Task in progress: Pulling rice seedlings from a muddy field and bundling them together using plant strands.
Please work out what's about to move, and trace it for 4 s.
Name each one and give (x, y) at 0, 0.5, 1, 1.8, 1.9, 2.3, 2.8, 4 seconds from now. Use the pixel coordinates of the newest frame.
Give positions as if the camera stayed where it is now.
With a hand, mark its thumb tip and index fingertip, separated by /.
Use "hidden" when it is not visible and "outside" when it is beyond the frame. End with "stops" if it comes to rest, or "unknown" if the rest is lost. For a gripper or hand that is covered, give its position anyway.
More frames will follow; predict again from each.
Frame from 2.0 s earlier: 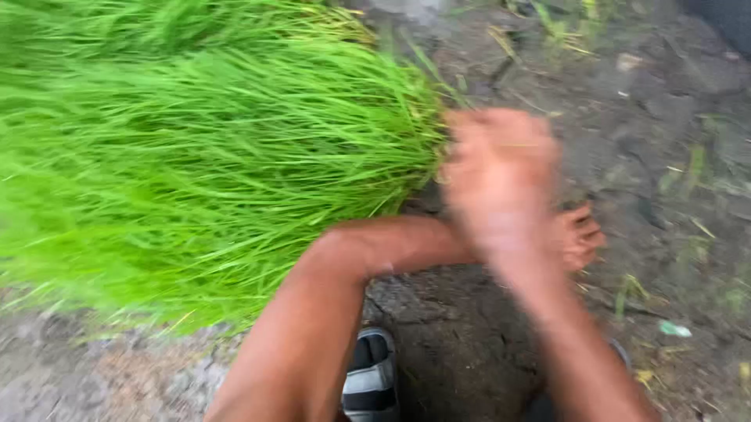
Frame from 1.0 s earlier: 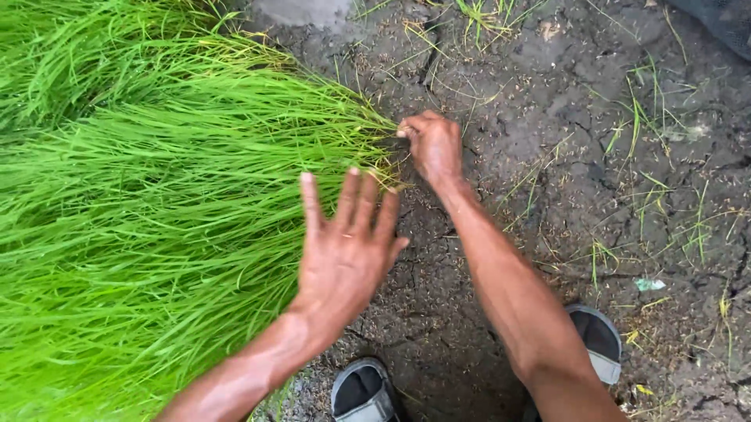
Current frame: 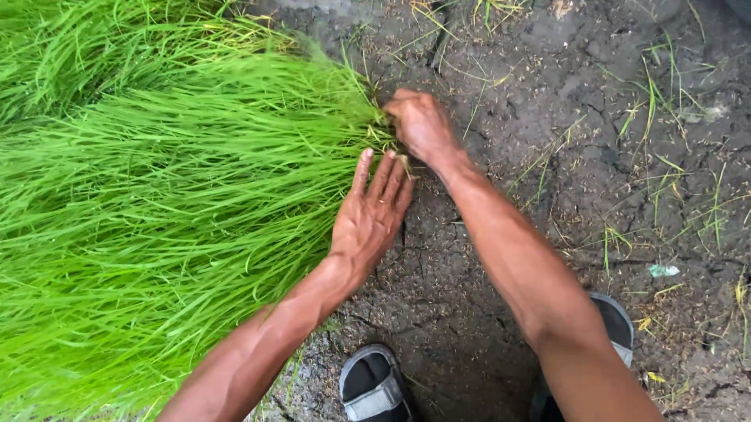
large bundle of green rice seedlings: (358, 91) (381, 91) (388, 106) (398, 75) (361, 86) (350, 77) (306, 50) (366, 22)
left hand: (387, 207)/(402, 169) (357, 197)/(356, 149) (350, 198)/(370, 160) (376, 220)/(379, 178) (354, 210)/(342, 160) (360, 205)/(361, 178) (341, 163)/(343, 120) (387, 205)/(392, 175)
right hand: (403, 120)/(389, 116) (402, 155)/(394, 133) (423, 158)/(405, 144) (394, 139)/(396, 128) (383, 157)/(381, 130) (397, 119)/(385, 111) (378, 92)/(356, 75) (370, 70)/(378, 73)

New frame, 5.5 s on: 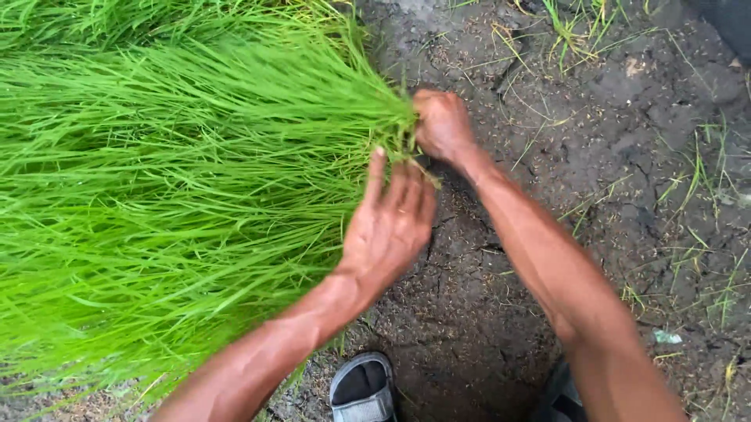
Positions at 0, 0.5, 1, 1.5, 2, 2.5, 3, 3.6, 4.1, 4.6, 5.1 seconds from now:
large bundle of green rice seedlings: (358, 91) (490, 85) (324, 129) (309, 129) (259, 121) (377, 133) (343, 144) (312, 156) (254, 142) (405, 191) (266, 167)
left hand: (403, 206)/(413, 168) (461, 179)/(427, 158) (395, 127)/(414, 146) (357, 120)/(382, 148) (310, 115)/(338, 150) (443, 188)/(439, 180) (397, 167)/(418, 181) (374, 206)/(371, 192) (314, 155)/(333, 162) (446, 236)/(459, 238) (322, 191)/(343, 185)
right hand: (414, 120)/(416, 119) (469, 153)/(477, 156) (490, 226)/(478, 200) (412, 245)/(407, 218) (439, 237)/(427, 229) (442, 200)/(448, 188) (484, 180)/(430, 166) (427, 166)/(413, 114) (438, 150)/(411, 139) (417, 161)/(409, 146) (409, 199)/(401, 182)

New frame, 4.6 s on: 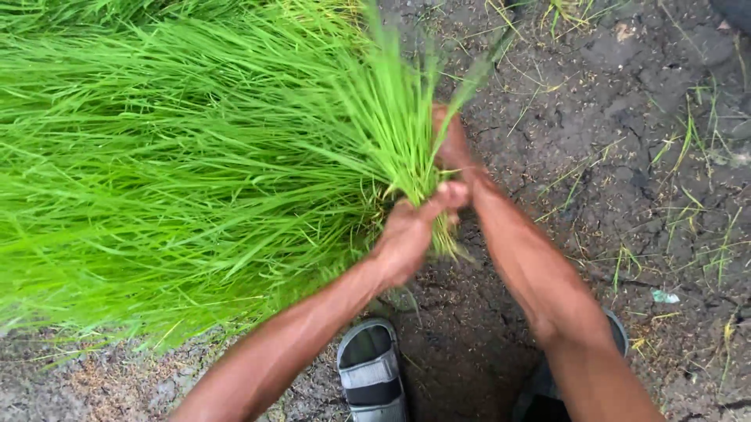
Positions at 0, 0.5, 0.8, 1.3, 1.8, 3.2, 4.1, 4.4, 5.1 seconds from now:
large bundle of green rice seedlings: (401, 141) (271, 126) (261, 134) (279, 157) (272, 141) (258, 141) (253, 150) (318, 120) (304, 128)
small bunch of green rice seedlings: hidden (380, 114) (386, 115) (375, 154) (359, 114) (352, 68) (342, 93) (409, 103) hidden
left hand: (441, 181)/(453, 185) (324, 150)/(343, 145) (315, 154)/(333, 152) (343, 185)/(369, 193) (329, 173)/(345, 168) (316, 163)/(335, 159) (306, 169)/(330, 166) (365, 167)/(383, 162) (384, 143)/(388, 133)
right hand: (414, 127)/(406, 113) (407, 161)/(399, 145) (420, 140)/(414, 134) (417, 180)/(402, 167) (395, 153)/(392, 151) (382, 104)/(374, 101) (384, 129)/(375, 117) (394, 177)/(393, 164) (472, 176)/(449, 152)

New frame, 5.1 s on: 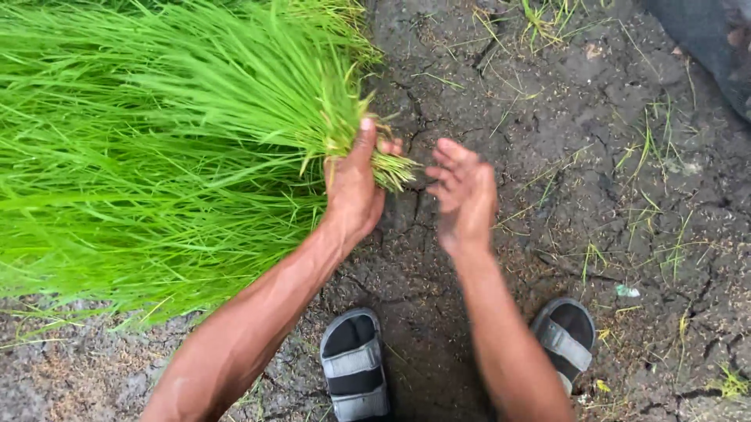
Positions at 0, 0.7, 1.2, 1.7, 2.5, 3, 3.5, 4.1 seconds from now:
large bundle of green rice seedlings: (299, 105) (248, 84) (234, 76) (235, 75) (282, 87) (327, 91) (332, 98) (338, 102)
left hand: (374, 124)/(378, 117) (302, 85)/(319, 108) (294, 74)/(312, 98) (291, 78)/(310, 90) (314, 107)/(349, 95) (351, 125)/(389, 116) (359, 130)/(395, 120) (364, 137)/(398, 123)
right hand: (454, 160)/(433, 140) (357, 191)/(359, 177) (381, 181)/(382, 164) (400, 181)/(392, 182) (409, 179)/(419, 156) (405, 173)/(398, 167) (403, 178)/(398, 173) (409, 175)/(398, 173)

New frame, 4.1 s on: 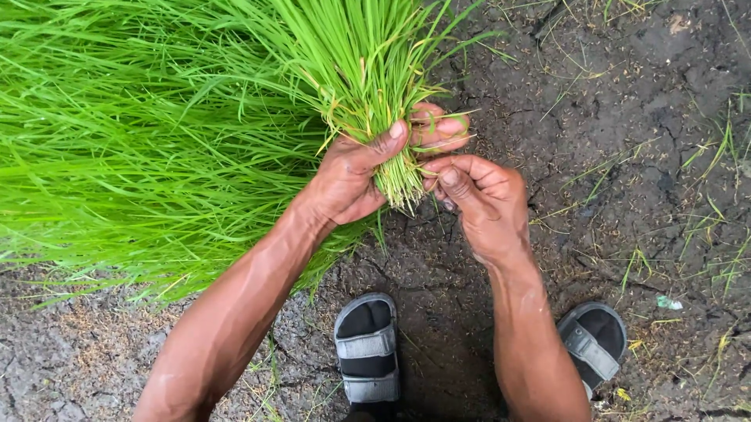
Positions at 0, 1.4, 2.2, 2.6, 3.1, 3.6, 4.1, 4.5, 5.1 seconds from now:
large bundle of green rice seedlings: (370, 82) (364, 84) (293, 71) (424, 93) (505, 71) (327, 71) (320, 69) (325, 64) (343, 67)
thin green plant strand: hidden (454, 145) (683, 70) stops
thin green plant strand: hidden hidden hidden hidden hidden hidden (437, 160) (433, 153) (432, 182)
left hand: (398, 127)/(437, 111) (406, 125)/(424, 112) (344, 91)/(359, 86) (459, 165)/(477, 147) (421, 146)/(427, 146) (389, 75)/(413, 101) (351, 67)/(376, 94) (342, 68)/(364, 97) (353, 73)/(370, 110)
right hand: (443, 171)/(430, 167) (502, 171)/(499, 168) (526, 170)/(542, 145) (412, 191)/(420, 156) (483, 142)/(469, 136) (503, 142)/(451, 139) (465, 172)/(449, 166) (467, 176)/(443, 169) (447, 177)/(437, 168)

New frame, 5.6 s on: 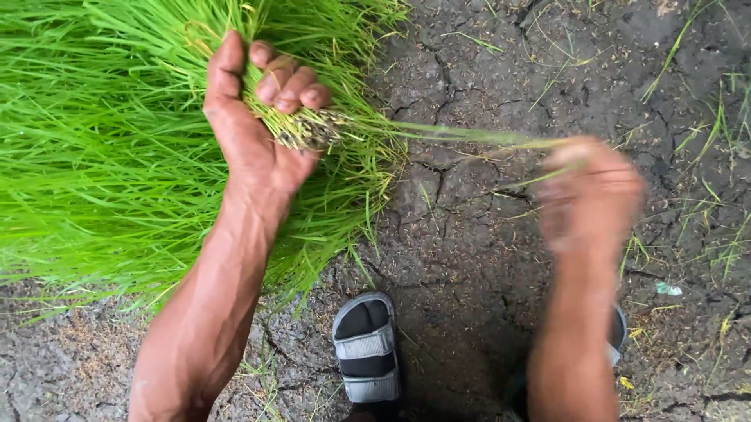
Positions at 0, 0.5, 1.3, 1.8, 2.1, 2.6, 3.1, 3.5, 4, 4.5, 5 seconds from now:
large bundle of green rice seedlings: (223, 41) (285, 44) (345, 133) (267, 128) (265, 136) (278, 148) (243, 135) (278, 150) (211, 153) (212, 153) (222, 149)
small bunch of green rice seedlings: hidden hidden hidden hidden (366, 150) (378, 86) (377, 82) (349, 85) (331, 79) (360, 53) (349, 51)
thin green plant strand: (481, 137) (662, 103) stops
left hand: (227, 34)/(256, 61) (294, 47)/(319, 80) (405, 204)/(408, 186) (307, 150)/(326, 152) (304, 154)/(323, 155) (321, 166)/(345, 167) (301, 153)/(316, 147) (318, 180)/(340, 180) (250, 161)/(273, 155) (247, 164)/(270, 159) (262, 160)/(288, 158)
right hand: (574, 154)/(571, 146) (431, 177)/(441, 152) (569, 157)/(567, 157) (394, 172)/(401, 138) (395, 174)/(389, 161) (401, 130)/(398, 117) (399, 109)/(391, 100) (377, 116)/(369, 104) (351, 133)/(351, 106) (372, 88)/(368, 81) (377, 69)/(369, 64)

